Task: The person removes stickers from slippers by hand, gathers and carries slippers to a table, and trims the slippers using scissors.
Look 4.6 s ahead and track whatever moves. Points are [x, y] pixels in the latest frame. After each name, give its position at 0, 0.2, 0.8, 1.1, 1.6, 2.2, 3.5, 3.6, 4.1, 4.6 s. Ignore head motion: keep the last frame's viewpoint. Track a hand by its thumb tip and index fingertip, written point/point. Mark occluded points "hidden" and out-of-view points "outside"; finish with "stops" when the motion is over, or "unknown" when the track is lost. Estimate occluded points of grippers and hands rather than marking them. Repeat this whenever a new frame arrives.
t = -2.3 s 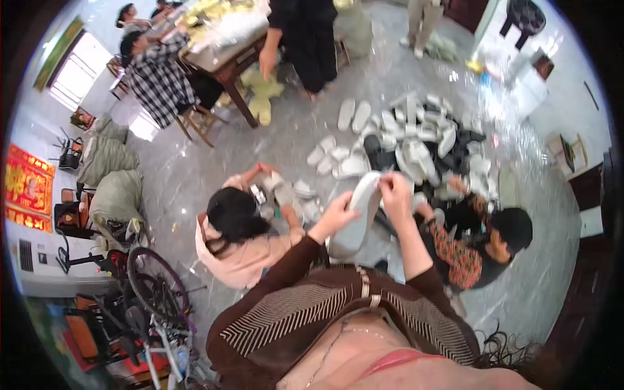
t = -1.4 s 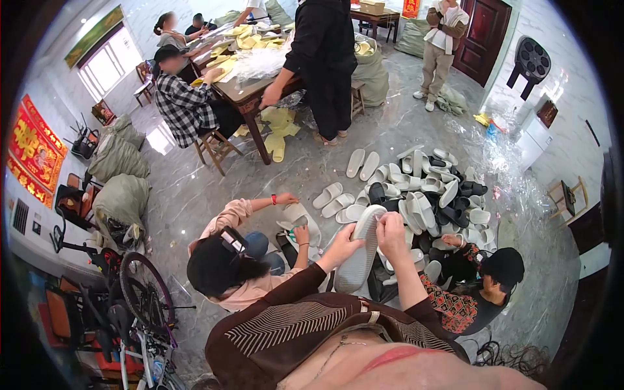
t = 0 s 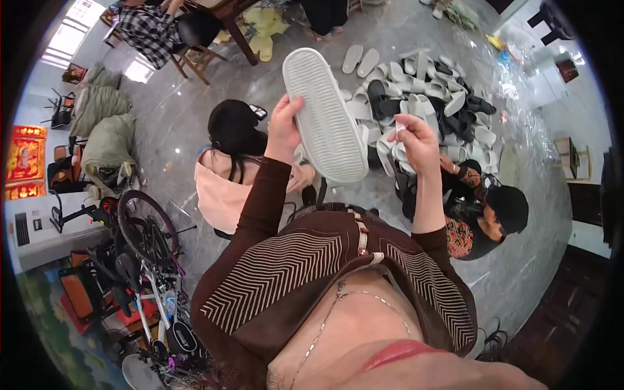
pair of white slippers: [325, 115] [323, 121] [314, 143] [316, 144] [346, 129] [376, 142] [367, 142] [367, 141] [366, 137] [366, 142]
red-bordered white sticker: hidden hidden hidden hidden [392, 94] [375, 109] [370, 123] stops
left hand: [300, 99]/[305, 90] [296, 100]/[302, 92] [289, 103]/[315, 91] [284, 105]/[304, 90] [288, 104]/[279, 85] [363, 113]/[366, 107] [365, 131]/[363, 116] stops
right hand: [400, 131]/[397, 121] [399, 131]/[396, 124] [364, 142]/[354, 141] [356, 129]/[346, 126] [410, 83]/[405, 85] [404, 97]/[402, 94] [378, 122]/[381, 118] [378, 122]/[381, 117] [381, 118]/[384, 115] [375, 132]/[381, 130]

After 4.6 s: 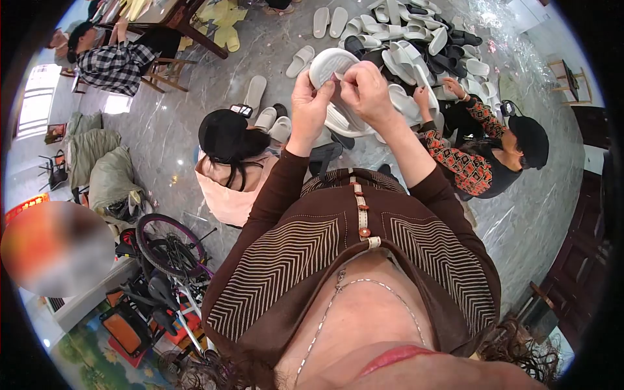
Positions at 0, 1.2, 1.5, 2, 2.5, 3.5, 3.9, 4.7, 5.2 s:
pair of white slippers: [339, 96] [342, 118] [334, 152] [314, 160] [293, 152] [286, 144] [274, 146] [281, 139] [281, 139]
red-bordered white sticker: [338, 78] [379, 112] [392, 143] hidden hidden hidden hidden hidden hidden
left hand: [332, 82]/[327, 68] [317, 118]/[312, 109] [308, 145]/[311, 141] [297, 159]/[300, 157] [292, 152]/[290, 151] [289, 140]/[285, 142] [273, 145]/[272, 146] [329, 150]/[331, 150] [346, 158]/[347, 158]
right hand: [347, 83]/[351, 78] [385, 100]/[379, 98] [397, 141]/[395, 140] [391, 156]/[388, 157] [389, 158]/[386, 160] [359, 157]/[358, 164] [355, 154]/[352, 161] [361, 142]/[360, 140] [393, 134]/[392, 136]

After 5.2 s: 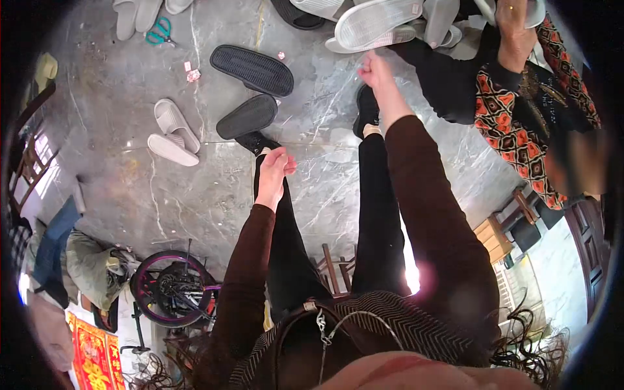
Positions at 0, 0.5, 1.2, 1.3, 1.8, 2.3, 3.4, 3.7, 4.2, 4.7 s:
pair of white slippers: [375, 24] [367, 30] [355, 36] [349, 57] [310, 193] [310, 221] [271, 254] [267, 303] outside outside
red-bordered white sticker: hidden hidden [377, 19] [361, 38] [314, 139] hidden [396, 185] hidden hidden hidden
left hand: [284, 155]/[286, 150] [306, 68]/[307, 63] [310, 98]/[308, 92] [310, 86]/[302, 77] [292, 160]/[292, 145] [295, 210]/[286, 187] [177, 271]/[181, 240] [166, 389]/[164, 387] outside unknown
right hand: [367, 49]/[366, 55] [381, 36]/[379, 42] [377, 36]/[376, 35] [372, 52]/[370, 47] [334, 141]/[332, 120] [312, 189]/[312, 174] [400, 167]/[391, 162] [322, 224]/[325, 240] outside unknown

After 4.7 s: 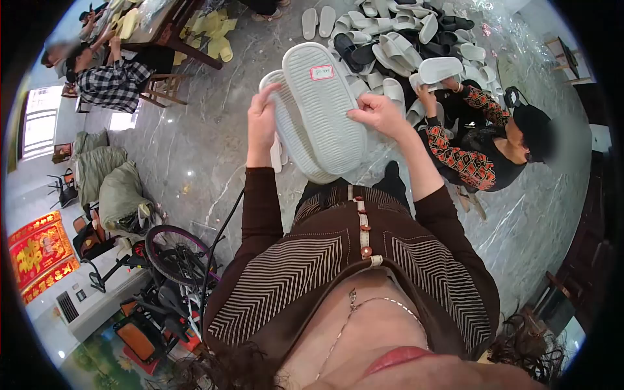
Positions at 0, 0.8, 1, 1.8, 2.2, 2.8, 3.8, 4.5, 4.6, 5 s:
pair of white slippers: [317, 112] [333, 96] [328, 93] [326, 90] [324, 89] [269, 119] [254, 173] [282, 169] stops
red-bordered white sticker: [321, 72] [325, 73] [317, 73] [323, 64] [322, 65] [374, 91] hidden hidden hidden hidden
left hand: [270, 98]/[269, 84] [317, 101]/[302, 89] [311, 100]/[297, 89] [314, 92]/[304, 82] [315, 91]/[302, 79] [246, 116]/[241, 117] [243, 169]/[234, 171] [343, 126]/[341, 118] [343, 127]/[342, 119] [326, 115]/[330, 117]
right hand: [351, 115]/[362, 116] [328, 77]/[333, 64] [321, 72]/[325, 61] [338, 61]/[341, 56] [335, 62]/[338, 58] [376, 108]/[374, 106] [390, 130]/[380, 134] [343, 108]/[333, 113] [345, 111]/[335, 114] [335, 120]/[333, 108]

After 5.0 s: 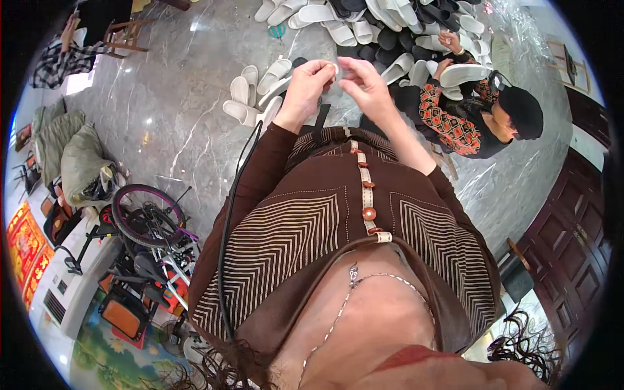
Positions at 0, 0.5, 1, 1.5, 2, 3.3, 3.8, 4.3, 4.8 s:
pair of black slippers: [355, 53] [355, 53] [355, 53] [355, 53] [350, 52] [343, 96] [342, 95] [332, 87] [331, 87]
red-bordered white sticker: hidden hidden hidden hidden hidden [324, 92] [338, 83] hidden hidden
left hand: [332, 69]/[336, 72] [342, 81]/[344, 78] [251, 11]/[251, 11] [332, 115]/[333, 115] [330, 99]/[331, 99] [335, 94]/[338, 97] [330, 90]/[335, 91] [325, 85]/[330, 86] [323, 85]/[327, 86]
right hand: [344, 78]/[342, 63] [368, 83]/[368, 86] [359, 105]/[358, 111] [348, 102]/[350, 102] [351, 53]/[349, 54] [353, 119]/[352, 117] [370, 93]/[369, 92] [354, 74]/[356, 71] [351, 75]/[352, 72]

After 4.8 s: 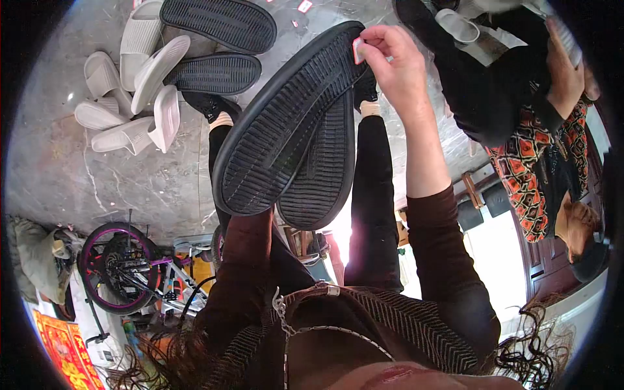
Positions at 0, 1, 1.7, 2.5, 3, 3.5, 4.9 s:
pair of black slippers: [292, 127] [290, 128] [293, 134] [272, 118] [336, 115] [345, 134] [345, 140]
red-bordered white sticker: [359, 51] [360, 51] [358, 62] [390, 41] hidden hidden hidden
red-bordered white sticker: hidden hidden hidden hidden [298, 51] [335, 71] [339, 75]
left hand: [258, 108]/[275, 105] [254, 110]/[269, 112] [252, 113]/[267, 118] [258, 110]/[271, 118] [309, 113]/[307, 125] [329, 131]/[312, 136] [333, 138]/[310, 143]
right hand: [363, 47]/[366, 37] [369, 45]/[369, 37] [368, 50]/[370, 46] [397, 43]/[402, 41] [404, 51]/[399, 43] [338, 70]/[337, 55] [345, 67]/[346, 61]

